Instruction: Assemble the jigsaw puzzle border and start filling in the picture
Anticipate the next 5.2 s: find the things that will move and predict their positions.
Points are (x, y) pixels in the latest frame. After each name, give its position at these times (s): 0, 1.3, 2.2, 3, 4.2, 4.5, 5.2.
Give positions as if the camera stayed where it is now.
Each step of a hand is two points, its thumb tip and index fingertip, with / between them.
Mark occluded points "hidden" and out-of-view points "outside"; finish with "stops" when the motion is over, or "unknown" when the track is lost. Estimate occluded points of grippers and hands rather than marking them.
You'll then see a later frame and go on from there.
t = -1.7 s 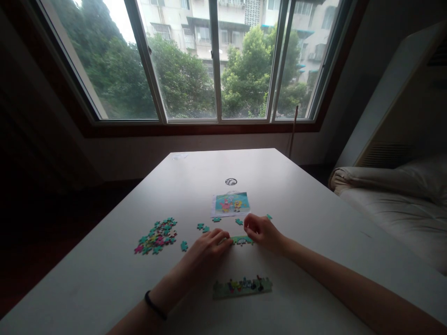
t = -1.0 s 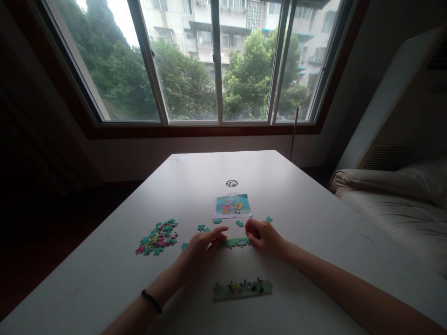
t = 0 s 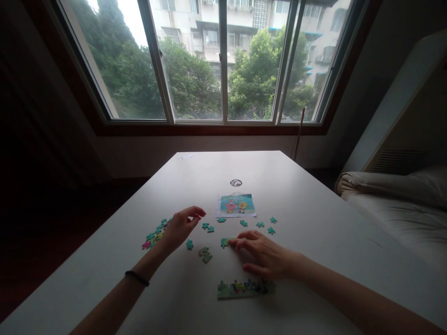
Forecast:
left hand: (199, 217)/(205, 216) (205, 231)/(210, 231) (246, 295)/(253, 251) unknown
right hand: (245, 272)/(237, 256) (275, 203)/(276, 207) (275, 220)/(275, 218) (274, 222)/(274, 220) (276, 227)/(274, 222) stops

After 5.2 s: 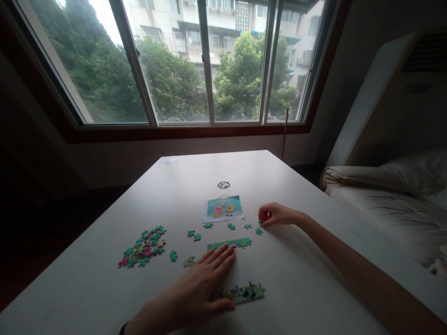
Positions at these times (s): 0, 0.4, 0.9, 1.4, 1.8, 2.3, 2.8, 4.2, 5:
teal puzzle piece: (197, 237) (197, 237) (197, 237) (197, 237) (197, 237) (197, 237) (197, 237) (191, 245) (191, 242)
right hand: (263, 228)/(262, 223) (263, 228)/(261, 224) (263, 228)/(261, 223) (258, 220)/(257, 219) (252, 227)/(251, 226) (246, 225)/(246, 228) (248, 220)/(247, 223) stops

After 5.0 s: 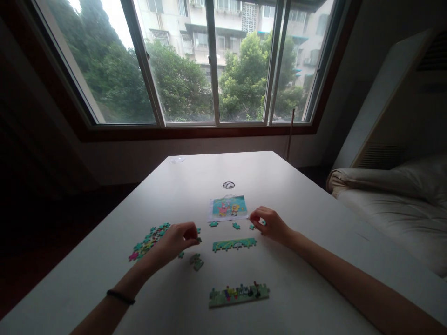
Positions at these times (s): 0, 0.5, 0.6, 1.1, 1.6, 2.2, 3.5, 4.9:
teal puzzle piece: (198, 239) (227, 243) (229, 243) (239, 238) (257, 217) (257, 222) hidden hidden
teal puzzle piece: (181, 254) (181, 254) (181, 254) (181, 254) (181, 254) (179, 247) (184, 248) (186, 243)
left hand: (200, 241)/(196, 242) (227, 242)/(224, 245) (230, 246)/(225, 248) (218, 233)/(218, 235) (170, 254)/(178, 246) (177, 253)/(185, 252) (182, 249)/(188, 244) (184, 245)/(187, 244)
right hand: (253, 220)/(252, 224) (236, 243)/(234, 243) (235, 242)/(234, 240) (244, 240)/(234, 239) (260, 219)/(256, 217) (259, 223)/(254, 223) (260, 226)/(259, 227) (260, 233)/(258, 232)

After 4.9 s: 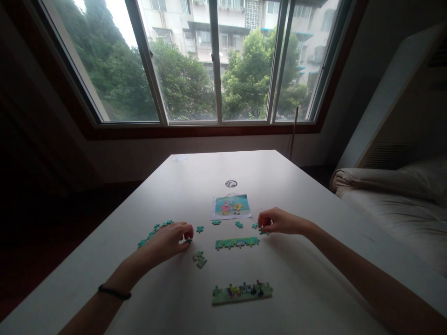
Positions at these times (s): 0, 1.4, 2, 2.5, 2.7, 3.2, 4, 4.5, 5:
teal-green joined puzzle edge strip: (237, 243) (237, 245) (239, 253) (240, 267) (241, 270) (241, 272) (240, 273) (241, 271) (238, 254)
left hand: (187, 242)/(190, 242) (201, 253)/(218, 247) (210, 255)/(216, 254) (210, 266)/(216, 268) (210, 268)/(217, 270) (210, 271)/(218, 271) (213, 269)/(216, 273) (216, 276)/(218, 271) (216, 259)/(214, 257)
right hand: (263, 232)/(261, 231) (265, 238)/(256, 243) (264, 245)/(258, 248) (267, 257)/(260, 260) (268, 260)/(260, 263) (268, 262)/(261, 265) (267, 256)/(263, 260) (265, 257)/(259, 261) (261, 241)/(258, 244)

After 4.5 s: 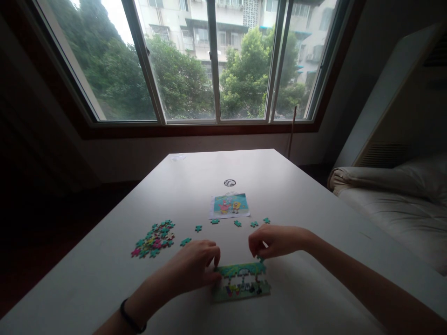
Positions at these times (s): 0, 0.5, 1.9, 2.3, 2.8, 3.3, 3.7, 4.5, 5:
teal-green joined puzzle edge strip: (240, 270) (236, 253) (232, 239) stops
left hand: (215, 275)/(217, 270) (214, 258)/(213, 256) (213, 243)/(212, 241) (212, 244)/(212, 241) (208, 245)/(214, 243) (207, 238)/(213, 231) (188, 250)/(197, 244) (195, 254)/(200, 251) (198, 251)/(200, 250)
right hand: (263, 256)/(258, 259) (260, 240)/(256, 242) (264, 219)/(262, 221) stops

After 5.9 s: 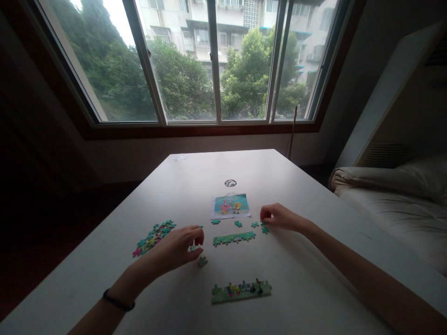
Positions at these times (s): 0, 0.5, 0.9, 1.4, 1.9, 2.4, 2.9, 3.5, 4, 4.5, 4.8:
left hand: (200, 248)/(200, 248) (188, 249)/(193, 245) (190, 250)/(192, 251) (190, 251)/(191, 252) (189, 252)/(191, 252) (189, 252)/(191, 252) (190, 252)/(192, 252) (190, 253)/(192, 253) (193, 245)/(196, 252) (189, 239)/(189, 248) (182, 233)/(183, 239)
right hand: (265, 220)/(262, 222) (264, 221)/(263, 223) (262, 222)/(261, 222) (258, 233)/(255, 234) (254, 234)/(252, 236) (263, 203)/(266, 208) (267, 204)/(267, 208) (266, 204)/(267, 209) (256, 220)/(244, 222) (252, 227)/(242, 228) (251, 224)/(244, 228)

